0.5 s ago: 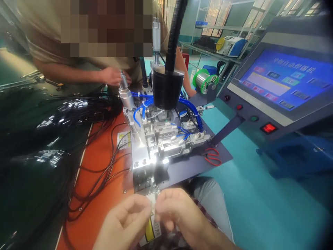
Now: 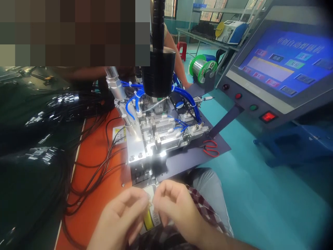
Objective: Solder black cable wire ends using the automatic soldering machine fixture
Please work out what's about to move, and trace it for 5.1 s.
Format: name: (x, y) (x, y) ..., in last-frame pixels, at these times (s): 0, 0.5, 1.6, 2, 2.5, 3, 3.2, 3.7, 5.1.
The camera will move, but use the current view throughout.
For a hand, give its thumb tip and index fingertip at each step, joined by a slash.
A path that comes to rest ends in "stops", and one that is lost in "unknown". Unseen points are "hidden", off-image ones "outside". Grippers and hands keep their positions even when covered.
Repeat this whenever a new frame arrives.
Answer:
black cable with stripped wire ends: (151, 202) (150, 202) (157, 212) (153, 211) (150, 201) (146, 193) (142, 194) (147, 193) (148, 195)
left hand: (149, 194)/(147, 209) (144, 196)/(144, 212) (155, 210)/(148, 223) (156, 210)/(150, 219) (150, 200)/(146, 209) (146, 192)/(143, 204) (148, 194)/(144, 205) (146, 191)/(143, 203) (145, 191)/(144, 213)
right hand: (156, 206)/(158, 207) (157, 205)/(158, 208) (155, 208)/(158, 208) (154, 209)/(156, 209) (150, 199)/(157, 210) (148, 187)/(154, 197) (144, 193)/(150, 196) (148, 187)/(152, 197) (145, 198)/(152, 198)

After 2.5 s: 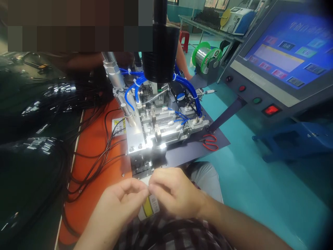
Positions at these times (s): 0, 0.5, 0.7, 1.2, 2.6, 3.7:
black cable with stripped wire ends: (149, 190) (146, 183) (141, 183) (146, 183) (148, 185) (149, 175)
left hand: (150, 189)/(145, 197) (145, 181)/(142, 193) (147, 183)/(144, 194) (145, 180)/(143, 192) (144, 180)/(143, 201) (146, 180)/(144, 183)
right hand: (149, 188)/(156, 198) (148, 176)/(153, 187) (143, 182)/(149, 185) (148, 176)/(152, 186) (144, 187)/(151, 187) (152, 171)/(159, 179)

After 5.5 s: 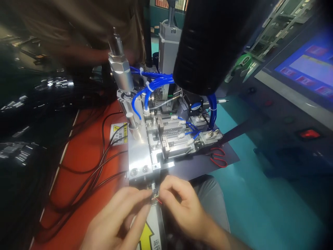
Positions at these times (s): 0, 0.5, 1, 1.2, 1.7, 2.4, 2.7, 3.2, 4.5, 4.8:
black cable with stripped wire ends: (155, 197) (158, 204) (158, 214) (157, 219) (155, 207) (153, 213) (156, 212) (155, 188) stops
right hand: (161, 192)/(165, 205) (165, 200)/(165, 209) (165, 215)/(167, 226) (164, 223)/(166, 233) (162, 202)/(163, 209) (156, 213)/(165, 223) (157, 209)/(165, 217) (155, 183)/(161, 191) stops

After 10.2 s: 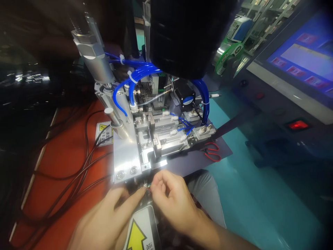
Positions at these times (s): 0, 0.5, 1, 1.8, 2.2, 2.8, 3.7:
right hand: (153, 186)/(154, 193) (154, 188)/(155, 195) (154, 185)/(153, 190) (150, 182)/(152, 188) (149, 180)/(156, 193) stops

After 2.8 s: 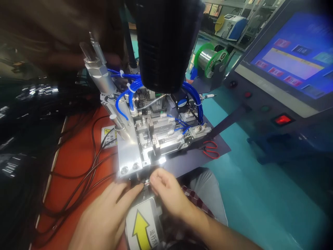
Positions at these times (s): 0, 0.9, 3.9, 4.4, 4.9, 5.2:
black cable with stripped wire ends: (146, 184) (146, 185) (91, 194) stops

